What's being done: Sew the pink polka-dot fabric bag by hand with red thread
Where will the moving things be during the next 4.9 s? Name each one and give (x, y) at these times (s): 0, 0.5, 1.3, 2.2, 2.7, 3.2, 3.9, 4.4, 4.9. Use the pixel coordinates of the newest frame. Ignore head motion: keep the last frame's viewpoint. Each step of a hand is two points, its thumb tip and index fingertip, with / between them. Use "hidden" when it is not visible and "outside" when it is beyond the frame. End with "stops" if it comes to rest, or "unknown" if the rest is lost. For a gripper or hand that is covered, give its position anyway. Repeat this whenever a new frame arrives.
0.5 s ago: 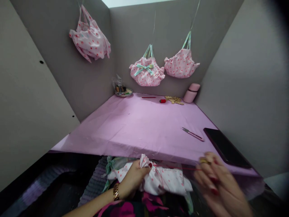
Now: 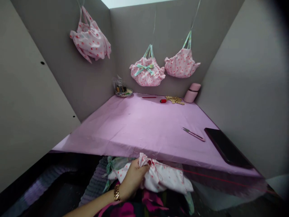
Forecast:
needle with red thread: (174, 179) (166, 189) (164, 173) (159, 172) (156, 171) (156, 171) (156, 172) (188, 165) hidden

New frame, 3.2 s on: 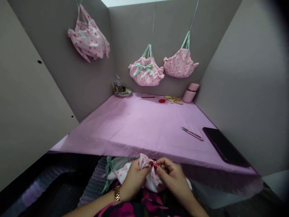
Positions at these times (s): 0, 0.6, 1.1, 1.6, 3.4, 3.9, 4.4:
needle with red thread: (156, 171) (156, 171) (188, 164) hidden hidden (155, 173) (156, 173)
left hand: (154, 165)/(154, 165) (152, 166)/(153, 167) (148, 162)/(148, 163) (150, 164)/(151, 164) (150, 163)/(151, 162) stops
right hand: (155, 165)/(156, 168) (159, 164)/(160, 171) (212, 169)/(209, 160) unknown

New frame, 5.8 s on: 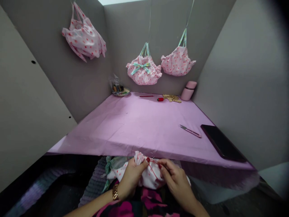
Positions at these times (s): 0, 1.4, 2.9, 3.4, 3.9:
needle with red thread: (154, 170) (153, 168) (157, 163) (171, 162) (152, 168)
left hand: (150, 159)/(150, 161) (150, 162)/(152, 164) (152, 165)/(154, 166) (149, 160)/(151, 161) (149, 159)/(150, 162)
right hand: (162, 166)/(157, 166) (158, 168)/(154, 170) (165, 161)/(163, 160) (196, 155)/(197, 153) (154, 171)/(155, 176)

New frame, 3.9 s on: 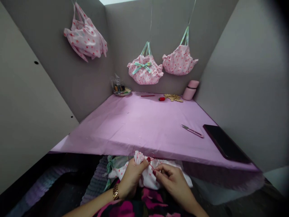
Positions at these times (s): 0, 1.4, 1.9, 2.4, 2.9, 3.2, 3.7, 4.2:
needle with red thread: (153, 168) hidden (158, 164) (164, 164) (157, 166) stops
left hand: (150, 159)/(150, 162) (149, 160)/(152, 161) (153, 163)/(154, 167) unknown

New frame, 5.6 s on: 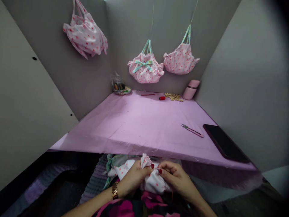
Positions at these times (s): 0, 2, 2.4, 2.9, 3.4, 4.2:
pink polka-dot fabric bag: (152, 177) (151, 171) (149, 172) (150, 171) stops
needle with red thread: (158, 169) (176, 160) (153, 163) (157, 163) (162, 168) (180, 172)
left hand: (154, 169)/(153, 170) (148, 159)/(150, 161) (151, 163)/(152, 162) (149, 161)/(150, 162) (147, 158)/(149, 160) (147, 158)/(150, 159)
right hand: (159, 170)/(158, 173) (182, 162)/(182, 157) (157, 165)/(154, 167) (160, 165)/(161, 170) (164, 168)/(163, 158) (197, 157)/(199, 160)

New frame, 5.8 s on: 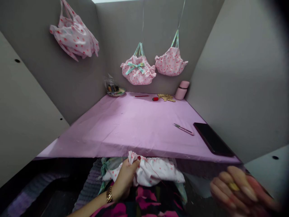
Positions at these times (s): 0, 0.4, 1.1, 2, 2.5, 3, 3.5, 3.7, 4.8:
pink polka-dot fabric bag: (145, 171) (153, 171) stops
needle with red thread: hidden (158, 172) (179, 191) (161, 173) (157, 172) (158, 176) (165, 182) (168, 182) (171, 191)
left hand: (141, 158)/(144, 159) (145, 159)/(147, 147) (178, 198)/(186, 206) (148, 172)/(149, 179) (150, 165)/(150, 171) (153, 165)/(155, 164) (166, 186)/(164, 169) (171, 199)/(173, 183) (165, 210)/outside

